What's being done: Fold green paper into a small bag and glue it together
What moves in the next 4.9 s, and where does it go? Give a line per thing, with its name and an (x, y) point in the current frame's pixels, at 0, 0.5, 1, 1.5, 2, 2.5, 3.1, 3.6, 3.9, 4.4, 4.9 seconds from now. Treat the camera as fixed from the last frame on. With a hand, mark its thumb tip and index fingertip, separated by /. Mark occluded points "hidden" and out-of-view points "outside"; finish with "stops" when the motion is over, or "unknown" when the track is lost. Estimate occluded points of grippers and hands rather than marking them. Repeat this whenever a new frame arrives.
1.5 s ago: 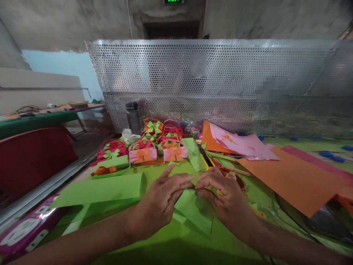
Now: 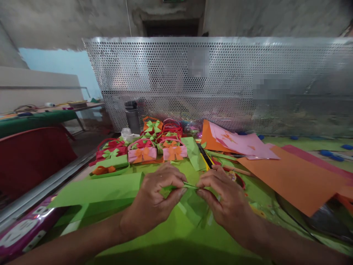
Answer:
folded green paper bag: (191, 202) (192, 203) (191, 206) (191, 205) (191, 209) (192, 209) (192, 212) (190, 205) stops
left hand: (185, 186)/(187, 193) (185, 186)/(186, 193) (186, 186)/(186, 195) (185, 189)/(189, 187) (189, 192)/(193, 196) (187, 193)/(193, 199) (188, 192)/(193, 200) (187, 190)/(187, 196) (186, 190)/(183, 196) (185, 188)/(181, 194) (187, 191)/(185, 201)
right hand: (200, 188)/(199, 194) (203, 187)/(200, 194) (200, 189)/(199, 195) (200, 189)/(200, 197) (198, 192)/(197, 200) (200, 193)/(197, 203) (202, 195)/(199, 205) (205, 192)/(199, 201) (204, 191)/(200, 201) (203, 191)/(200, 201) (197, 193)/(195, 197)

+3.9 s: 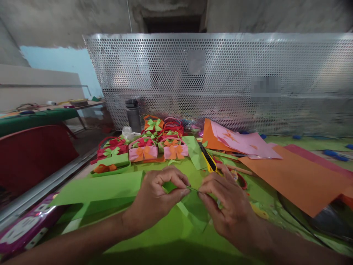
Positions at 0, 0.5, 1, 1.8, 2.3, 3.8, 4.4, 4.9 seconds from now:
folded green paper bag: (192, 205) (192, 204) (193, 204) (192, 205) (192, 202) (189, 200) (189, 191) (187, 191)
left hand: (188, 189)/(184, 196) (186, 187)/(183, 193) (188, 190)/(187, 201) (190, 191)/(195, 199) (189, 186)/(191, 194) (181, 188)/(185, 193) (186, 186)/(182, 187) (184, 182)/(183, 186)
right hand: (206, 191)/(202, 201) (205, 191)/(201, 201) (198, 193)/(197, 196) (198, 193)/(196, 200) (201, 190)/(200, 196) (201, 192)/(197, 200) (204, 188)/(199, 195) (219, 159)/(216, 162)

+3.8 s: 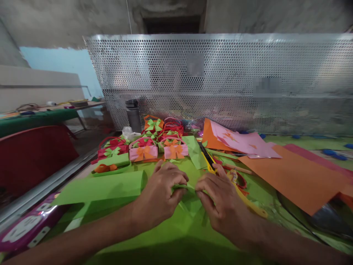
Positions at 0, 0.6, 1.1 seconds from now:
folded green paper bag: (189, 198) (189, 190) (187, 190)
left hand: (182, 187)/(185, 192) (186, 184)/(182, 186) (184, 181)/(184, 185)
right hand: (201, 190)/(197, 198) (204, 186)/(199, 193) (219, 158)/(216, 161)

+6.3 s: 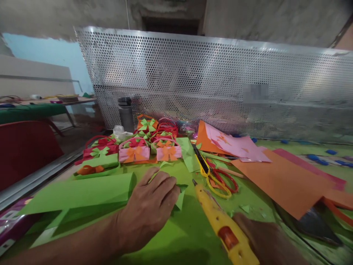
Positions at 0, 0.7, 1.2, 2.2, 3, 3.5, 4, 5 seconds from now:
folded green paper bag: (179, 194) (176, 189) (179, 198) (182, 203) (178, 202) (181, 205) (177, 200) (183, 193)
yellow hot glue gun: hidden (219, 183) (233, 192) stops
left hand: (175, 196)/(180, 192) (171, 183)/(176, 185) (172, 182)/(174, 188) (178, 184)/(182, 191) (173, 183)/(179, 191) (175, 189)/(180, 196) (179, 179)/(181, 188) (180, 175)/(182, 182)

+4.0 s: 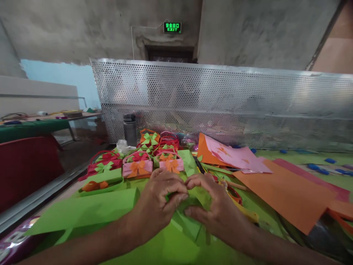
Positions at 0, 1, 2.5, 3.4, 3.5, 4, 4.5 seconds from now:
folded green paper bag: (185, 213) (190, 206) (193, 205) (192, 202) (192, 201) stops
left hand: (186, 192)/(188, 201) (186, 188)/(189, 196) (187, 191)/(193, 199) (185, 184)/(191, 190) (185, 184)/(190, 189) (184, 183)/(190, 189) (183, 182)/(189, 189)
right hand: (187, 205)/(188, 189) (198, 193)/(194, 195) (198, 192)/(195, 198) (200, 190)/(195, 192) (200, 189)/(195, 192) (199, 187)/(196, 190) (200, 182)/(194, 182)

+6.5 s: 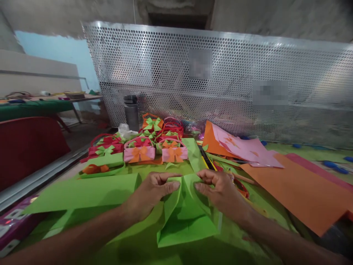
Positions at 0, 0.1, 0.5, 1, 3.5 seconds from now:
folded green paper bag: (186, 211) (185, 212) (184, 217) (183, 235) (182, 240)
right hand: (195, 185)/(195, 184) (195, 186)/(196, 190) (196, 190)/(198, 196) (192, 205)/(187, 196) unknown

